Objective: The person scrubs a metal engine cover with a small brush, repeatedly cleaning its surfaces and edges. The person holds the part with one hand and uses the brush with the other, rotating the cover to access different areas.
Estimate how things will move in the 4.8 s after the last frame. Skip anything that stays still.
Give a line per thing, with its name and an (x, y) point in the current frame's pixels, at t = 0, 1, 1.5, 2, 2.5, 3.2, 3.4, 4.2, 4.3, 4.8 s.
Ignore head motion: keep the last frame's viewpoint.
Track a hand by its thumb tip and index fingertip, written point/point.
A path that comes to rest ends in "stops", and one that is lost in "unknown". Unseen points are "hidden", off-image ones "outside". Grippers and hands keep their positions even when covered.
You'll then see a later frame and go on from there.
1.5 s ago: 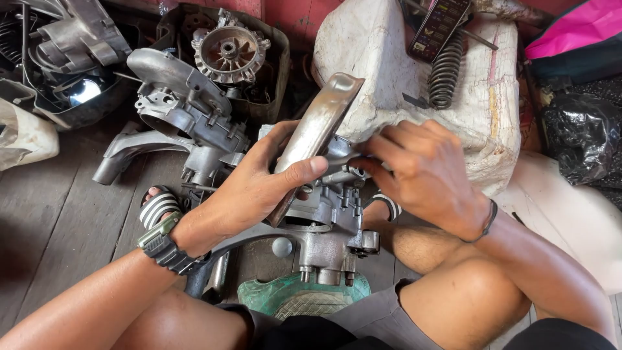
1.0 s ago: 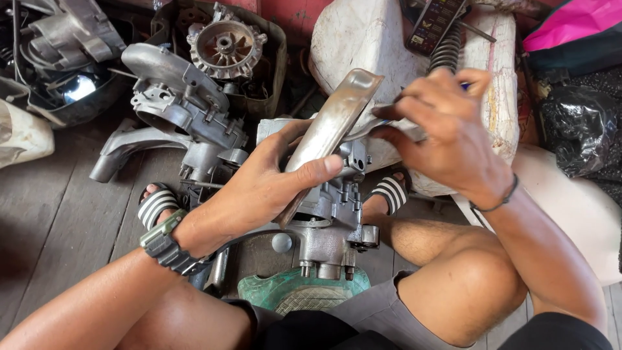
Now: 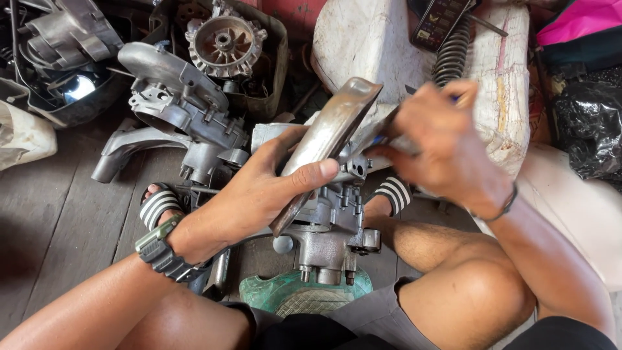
small brush: (397, 129) (407, 131) (425, 103) (369, 169) (387, 142) (380, 154) (379, 154) (375, 159) (355, 182) (376, 156)
left hand: (334, 162)/(333, 137) (332, 168)/(333, 136) (331, 167)/(328, 129) (327, 161)/(324, 121) (329, 165)/(327, 117) stops
right hand: (367, 149)/(389, 138) (370, 141)/(393, 130) (399, 106)/(420, 101) (354, 175)/(377, 169) (377, 149)/(406, 152) (369, 159)/(395, 160) (375, 163)/(394, 161) (375, 168)/(388, 167) (349, 194)/(360, 184) (379, 158)/(390, 160)

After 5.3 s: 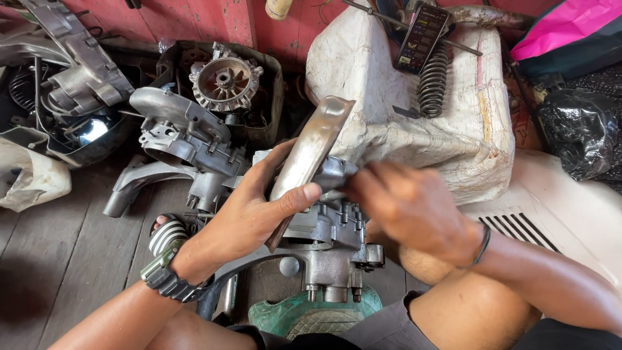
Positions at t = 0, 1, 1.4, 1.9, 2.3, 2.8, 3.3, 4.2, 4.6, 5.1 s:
small brush: (350, 182) (363, 165) (362, 176) (357, 176) (367, 162) (350, 191) (353, 186) (370, 148) (360, 174) (350, 183)
left hand: (318, 188)/(315, 146) (318, 188)/(315, 142) (313, 181)/(315, 147) (316, 189)/(316, 144) (313, 185)/(316, 144) (318, 188)/(316, 142) (314, 186)/(316, 142) (318, 183)/(311, 136) stops
right hand: (344, 189)/(365, 187) (358, 175)/(374, 171) (366, 177)/(373, 174) (357, 181)/(373, 185) (366, 171)/(385, 173) (340, 199)/(357, 189) (352, 195)/(375, 200) (372, 156)/(396, 159) (360, 177)/(378, 180) (347, 189)/(367, 192)

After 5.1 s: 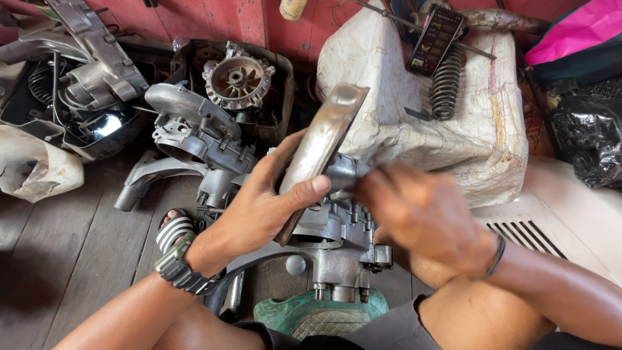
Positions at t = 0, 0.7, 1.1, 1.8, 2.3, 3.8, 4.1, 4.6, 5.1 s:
metal engine cover: (320, 157) (315, 152) (314, 154) (317, 153) (320, 157) (309, 150) (315, 159) (323, 163) (319, 167)
small brush: (358, 183) (367, 160) (379, 147) (366, 176) (366, 168) (461, 81) (443, 96) (431, 89) (429, 89)
left hand: (327, 181)/(324, 135) (320, 177)/(325, 132) (321, 176)/(323, 133) (324, 180)/(320, 133) (326, 183)/(324, 138) (309, 164)/(317, 143) (314, 174)/(324, 149) (323, 178)/(330, 159) (315, 181)/(317, 151)
right hand: (354, 188)/(374, 192) (367, 166)/(391, 171) (384, 152)/(414, 162) (367, 187)/(386, 187) (363, 174)/(382, 171) (457, 84)/(455, 74) (453, 98)/(443, 71) (442, 90)/(432, 69) (441, 90)/(431, 71)

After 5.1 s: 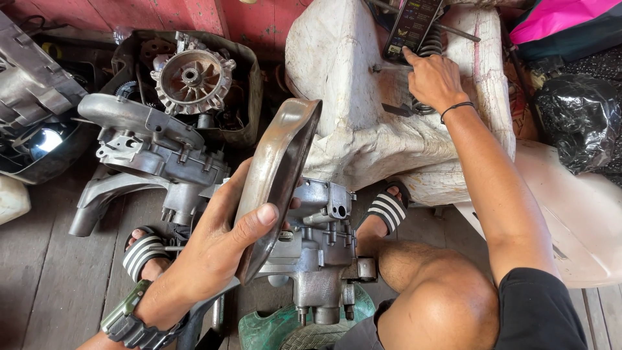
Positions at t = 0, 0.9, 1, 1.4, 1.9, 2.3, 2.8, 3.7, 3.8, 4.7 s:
metal engine cover: (278, 185) (276, 191) (280, 193) (267, 191) (267, 184) (269, 190) (263, 192) (273, 194) stops
small brush: (405, 68) (328, 186) (346, 160) (325, 209) (344, 169) (335, 201) (349, 169) (339, 203) (318, 227) (325, 212)
left hand: (271, 208)/(277, 162) (280, 212)/(283, 163) (286, 219)/(285, 164) (270, 223)/(273, 158) (265, 218)/(272, 152) (273, 228)/(276, 156) (261, 222)/(275, 159) (275, 232)/(280, 162) stops
right hand: (418, 70)/(406, 48) (344, 211)/(320, 180) (359, 178)/(328, 147) (355, 229)/(303, 205) (343, 187)/(319, 155) (346, 244)/(317, 197) (342, 185)/(325, 154) (345, 242)/(320, 198) (342, 248)/(299, 228) (347, 229)/(304, 204)

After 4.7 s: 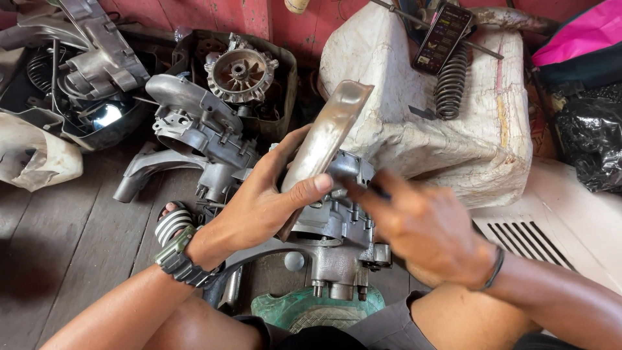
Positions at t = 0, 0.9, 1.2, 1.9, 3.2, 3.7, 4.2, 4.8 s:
metal engine cover: (322, 154) (324, 154) (324, 154) (325, 151) (323, 143) (323, 142) (328, 157) (308, 144)
small brush: (361, 187) (361, 193) (359, 194) (390, 151) (353, 192) (367, 179) (383, 158) (424, 114)
left hand: (330, 180)/(328, 132) (328, 182)/(328, 132) (330, 181)/(331, 133) (327, 175)/(324, 130) (318, 187)/(326, 117) (326, 177)/(322, 118) (326, 180)/(311, 137) (308, 157)/(316, 143)
right hand: (378, 204)/(343, 178) (370, 205)/(341, 187) (375, 211)/(340, 189) (379, 164)/(365, 137) (381, 209)/(338, 183) (377, 188)/(351, 168) (370, 171)/(367, 150) (415, 121)/(414, 106)

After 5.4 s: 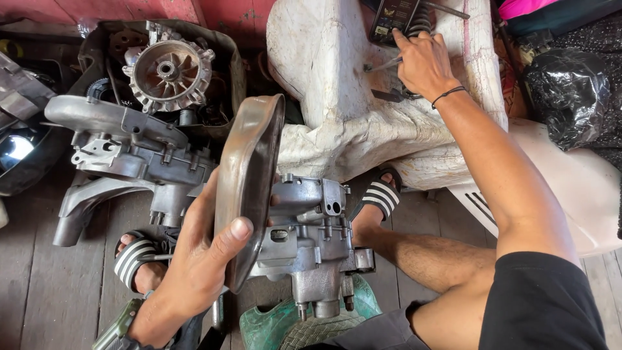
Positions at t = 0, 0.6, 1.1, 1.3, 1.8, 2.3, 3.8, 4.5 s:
small brush: (396, 62) hidden hidden hidden hidden hidden (328, 200) (318, 214)
left hand: (245, 221)/(261, 175) (241, 219)/(259, 174) (241, 221)/(264, 177) (240, 219)/(262, 176) (237, 218)/(259, 171) (236, 213)/(260, 173) (261, 226)/(267, 158) (251, 232)/(257, 154)
right hand: (406, 60)/(396, 31) (412, 54)/(398, 23) outside outside outside outside (323, 242)/(318, 194) (323, 225)/(302, 211)

